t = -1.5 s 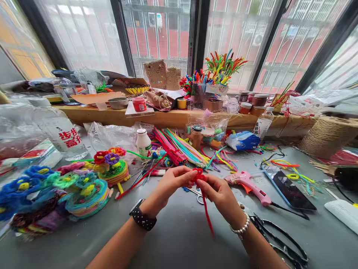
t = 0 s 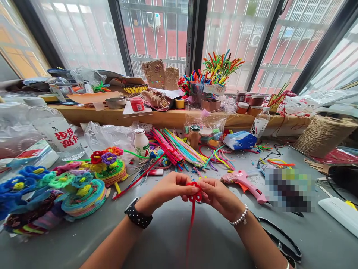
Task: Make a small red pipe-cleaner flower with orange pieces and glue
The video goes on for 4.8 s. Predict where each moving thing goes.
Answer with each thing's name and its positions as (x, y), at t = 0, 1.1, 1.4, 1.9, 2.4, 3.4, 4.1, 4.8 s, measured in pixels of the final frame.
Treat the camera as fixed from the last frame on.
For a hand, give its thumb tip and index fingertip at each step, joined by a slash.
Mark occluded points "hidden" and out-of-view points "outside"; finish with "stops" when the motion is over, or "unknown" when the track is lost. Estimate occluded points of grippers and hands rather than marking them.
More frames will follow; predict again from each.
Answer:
red pipe-cleaner flower: (195, 194) (195, 181) (196, 183) (197, 196) (198, 177) (196, 179) (196, 176) (193, 179)
left hand: (199, 190)/(191, 195) (202, 181)/(200, 187) (201, 184)/(202, 188) (200, 197)/(199, 200) (197, 180)/(194, 179) (201, 179)/(199, 183) (200, 179)/(198, 182) (200, 184)/(199, 188)
right hand: (199, 183)/(200, 194) (203, 178)/(199, 186) (206, 175)/(203, 183) (201, 186)/(199, 197) (204, 173)/(201, 175) (203, 176)/(202, 181) (202, 174)/(195, 178) (199, 177)/(200, 186)

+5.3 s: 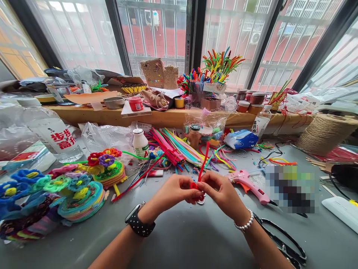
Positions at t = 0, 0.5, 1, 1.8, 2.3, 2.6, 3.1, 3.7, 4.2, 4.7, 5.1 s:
red pipe-cleaner flower: (196, 185) (196, 182) (194, 175) (198, 177) (201, 178) (200, 178) (198, 179) (196, 173) (194, 179) (195, 177) (195, 180)
left hand: (203, 192)/(199, 195) (201, 188)/(198, 191) (199, 178)/(196, 180) (199, 178)/(200, 177) (201, 180)/(195, 173) (200, 180)/(190, 172) (201, 186)/(189, 171) (198, 177)/(189, 163) (198, 177)/(188, 165) (192, 169)/(184, 158) (193, 179)/(194, 169)
right hand: (198, 185)/(201, 188) (202, 183)/(201, 188) (202, 177)/(201, 180) (201, 177)/(201, 187) (202, 176)/(204, 190) (202, 178)/(205, 191) (201, 180)/(202, 193) (203, 177)/(200, 180) (202, 178)/(203, 192) (203, 177)/(200, 183) (201, 179)/(197, 183)

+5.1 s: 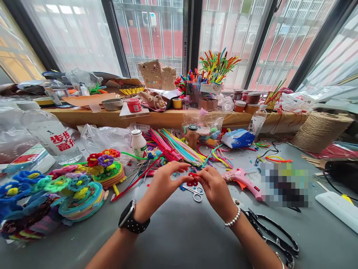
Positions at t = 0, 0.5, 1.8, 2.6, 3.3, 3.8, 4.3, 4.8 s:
red pipe-cleaner flower: (192, 179) (192, 180) (191, 183) (184, 168) (177, 166) (170, 158) (182, 167) (186, 169)
small silver scissors: (195, 192) (195, 192) (195, 192) (195, 192) (191, 198) (196, 196) (191, 175) (185, 185)
left hand: (190, 177)/(191, 168) (198, 184)/(193, 186) (197, 191)/(191, 195) (190, 171)/(189, 168) (182, 163)/(180, 170) (173, 158)/(173, 161) (182, 163)/(183, 166) (185, 165)/(181, 174)
right hand: (198, 177)/(194, 181) (198, 179)/(198, 185) (196, 182)/(196, 192) (198, 194)/(198, 193) (204, 201)/(201, 197) (211, 203)/(208, 205) (193, 182)/(196, 195) (190, 200)/(185, 199)

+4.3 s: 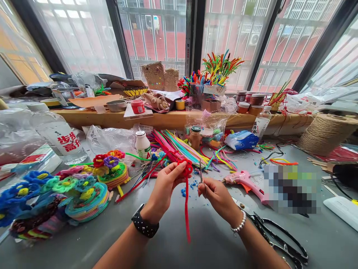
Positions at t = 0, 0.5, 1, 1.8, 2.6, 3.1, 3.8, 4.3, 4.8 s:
red pipe-cleaner flower: (187, 169) (191, 170) (188, 169) (187, 169) (187, 166) (191, 170) (192, 170) (190, 168) (195, 176)
small silver scissors: (201, 178) (197, 189) (195, 184) (196, 188) (201, 179) (198, 188) (197, 185) (198, 186) (215, 173)
left hand: (186, 164)/(187, 167) (190, 167)/(186, 176) (188, 164)/(186, 172) (187, 166)/(186, 169) (186, 164)/(185, 166) (191, 167)/(187, 172) (191, 168)/(190, 172) (189, 167)/(188, 170) (200, 175)/(200, 175)
right hand: (198, 184)/(200, 197) (195, 203)/(189, 201) (190, 193)/(201, 202) (190, 202)/(200, 204) (201, 191)/(199, 197) (194, 198)/(192, 202) (197, 195)/(190, 202) (193, 190)/(194, 200) (208, 177)/(202, 177)

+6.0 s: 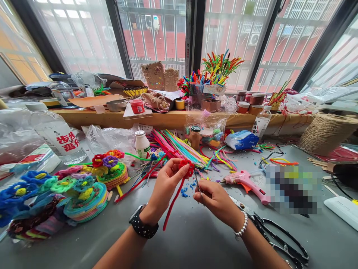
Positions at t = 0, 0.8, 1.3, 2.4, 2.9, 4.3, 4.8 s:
red pipe-cleaner flower: (187, 169) (186, 172) (186, 172) (189, 171) (194, 179) (200, 178) (189, 168)
small silver scissors: (198, 185) (201, 188) (203, 183) (197, 185) (213, 173) (215, 173) (206, 177)
left hand: (188, 167)/(186, 165) (192, 169)/(188, 171) (190, 168)/(188, 171) (190, 167)/(187, 170) (197, 176)/(193, 175) (200, 178)/(203, 180) (188, 167)/(191, 168)
right hand: (192, 194)/(201, 203) (194, 201)/(207, 203) (197, 191)/(210, 200) (192, 191)/(199, 204) (207, 176)/(206, 191) (204, 178)/(207, 190) (204, 189)/(200, 193)

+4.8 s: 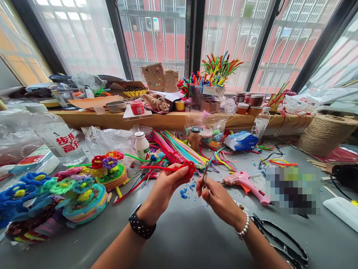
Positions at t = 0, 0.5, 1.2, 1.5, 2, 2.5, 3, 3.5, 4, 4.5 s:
red pipe-cleaner flower: (188, 170) (188, 168) (184, 167) (185, 167) (185, 167) (185, 166) (185, 168) (195, 177) (188, 171) (190, 173)
small silver scissors: (205, 178) (197, 188) (201, 182) (197, 187) (197, 186) (196, 185) (200, 182) (214, 171) (205, 177) (199, 188)
left hand: (188, 169)/(190, 170) (188, 169)/(189, 170) (184, 167)/(186, 166) (185, 167)/(185, 167) (185, 167)/(185, 166) (185, 167)/(185, 165) (186, 168)/(185, 167) (198, 178)/(198, 178) (189, 170)/(191, 171) (191, 171)/(191, 172)
right hand: (203, 190)/(199, 195) (190, 197)/(198, 206) (194, 191)/(201, 202) (190, 200)/(202, 207) (190, 198)/(204, 208) (189, 199)/(204, 207) (193, 190)/(205, 204) (203, 179)/(204, 183) (204, 188)/(198, 201) (190, 199)/(198, 205)

